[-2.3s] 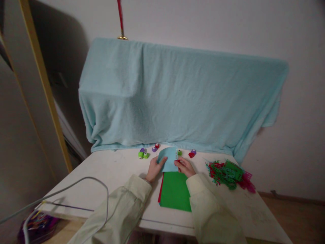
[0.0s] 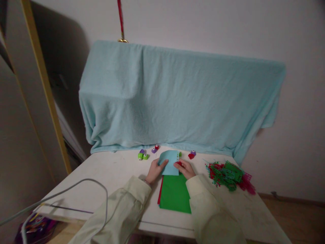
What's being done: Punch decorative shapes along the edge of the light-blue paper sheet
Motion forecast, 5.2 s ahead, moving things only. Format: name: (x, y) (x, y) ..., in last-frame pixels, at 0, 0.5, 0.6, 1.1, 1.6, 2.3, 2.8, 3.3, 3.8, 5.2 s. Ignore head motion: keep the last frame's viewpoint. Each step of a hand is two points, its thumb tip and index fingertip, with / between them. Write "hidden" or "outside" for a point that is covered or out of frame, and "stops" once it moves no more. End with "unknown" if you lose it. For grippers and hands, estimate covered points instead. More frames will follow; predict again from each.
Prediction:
red craft punch: (179, 163) (179, 163) (179, 163) (184, 159) (186, 160) (188, 158) (189, 158) (187, 160) (183, 161) (182, 161)
right hand: (175, 165)/(178, 167) (174, 164)/(176, 165) (175, 163)/(176, 164) (188, 154)/(183, 161) (191, 154)/(183, 163) (192, 154)/(185, 157) (194, 154)/(185, 160) (192, 154)/(184, 162) (187, 155)/(182, 165) (186, 155)/(180, 165)

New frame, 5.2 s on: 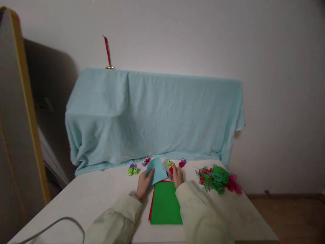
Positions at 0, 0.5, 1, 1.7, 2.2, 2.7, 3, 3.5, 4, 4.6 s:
red craft punch: (172, 170) (172, 171) (171, 171) (170, 172) (170, 173) (168, 173) (167, 174) (166, 174) (167, 175) (169, 175)
right hand: (175, 163)/(171, 175) (171, 166)/(172, 172) (171, 166)/(173, 173) (169, 167)/(172, 174) (168, 167)/(171, 174) (165, 173)/(166, 174) (163, 175)/(166, 178) stops

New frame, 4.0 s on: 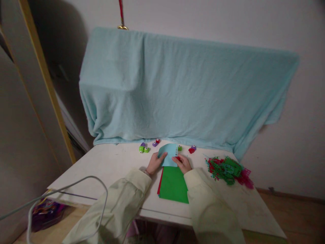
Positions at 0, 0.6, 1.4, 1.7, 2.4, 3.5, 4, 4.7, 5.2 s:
light-blue paper sheet: (169, 155) (169, 154) (168, 153) (168, 154) (167, 152) (165, 151) (162, 148) (163, 148) (169, 154)
red craft punch: (178, 159) (179, 159) (177, 158) (178, 158) hidden (183, 155) (179, 155) (179, 154) (181, 155)
left hand: (167, 154)/(166, 158) (167, 154)/(167, 156) (166, 153)/(165, 155) (166, 153)/(166, 156) (165, 153)/(164, 156) (163, 150)/(163, 158) (160, 148)/(163, 150) (161, 148)/(162, 154) (166, 152)/(166, 155)

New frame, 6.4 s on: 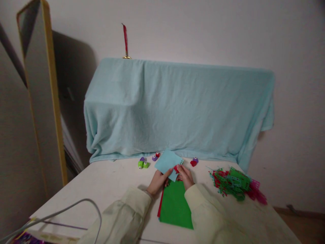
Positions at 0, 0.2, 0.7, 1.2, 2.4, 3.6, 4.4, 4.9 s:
light-blue paper sheet: (169, 165) (170, 162) (172, 161) (173, 160) (170, 160) (174, 160) stops
left hand: (172, 170)/(171, 177) (173, 167)/(172, 174) (174, 165)/(175, 173) (174, 166)/(173, 175) (174, 165)/(173, 169) (173, 165)/(172, 171) (173, 164)/(172, 172) (174, 164)/(174, 164)
right hand: (179, 165)/(175, 169) (180, 165)/(177, 168) (181, 165)/(178, 166) (184, 163)/(181, 166) (182, 163)/(182, 170) (174, 169)/(176, 171) (173, 169)/(175, 171) unknown

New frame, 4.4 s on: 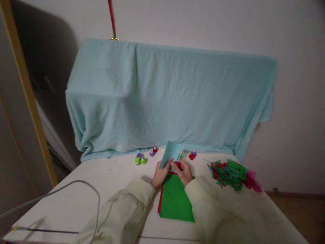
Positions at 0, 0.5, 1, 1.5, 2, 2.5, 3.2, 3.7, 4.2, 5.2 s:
red craft punch: (177, 165) (177, 165) (177, 165) (176, 165) (177, 165) (177, 165) (183, 160) (184, 159) (183, 165) (183, 163)
left hand: (172, 159)/(171, 167) (173, 159)/(172, 158) (172, 159)/(172, 159) (171, 159)/(172, 161) (172, 160)/(173, 165) (171, 159)/(172, 163) (171, 157)/(171, 163) unknown

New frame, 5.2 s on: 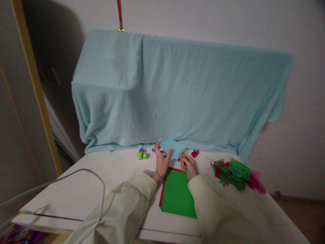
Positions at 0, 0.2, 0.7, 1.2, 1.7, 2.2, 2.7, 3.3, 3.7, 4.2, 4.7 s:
light-blue paper sheet: (173, 148) (177, 150) (177, 150) (178, 150) (177, 150) (175, 151) (183, 148) (182, 144) (182, 146) (179, 143) (178, 143)
red craft punch: (185, 160) (187, 159) (186, 160) (185, 160) (185, 160) (194, 159) (190, 159) (187, 161) (188, 159) (192, 158) (191, 160)
left hand: (171, 150)/(164, 144) (173, 152)/(169, 144) (177, 157)/(180, 156) (177, 157)/(179, 157) (177, 156)/(179, 155) (176, 155)/(176, 152) (180, 160)/(184, 157) (177, 155)/(177, 154) (176, 155)/(177, 154) (175, 154)/(176, 153) (173, 154)/(174, 154)
right hand: (181, 158)/(181, 158) (182, 156)/(181, 157) (180, 157)/(179, 158) (179, 158)/(179, 159) (179, 158)/(179, 159) (190, 154)/(189, 158) (186, 154)/(184, 158) (184, 154)/(185, 160) (181, 156)/(182, 157) (186, 153)/(186, 155) (189, 153)/(189, 155)

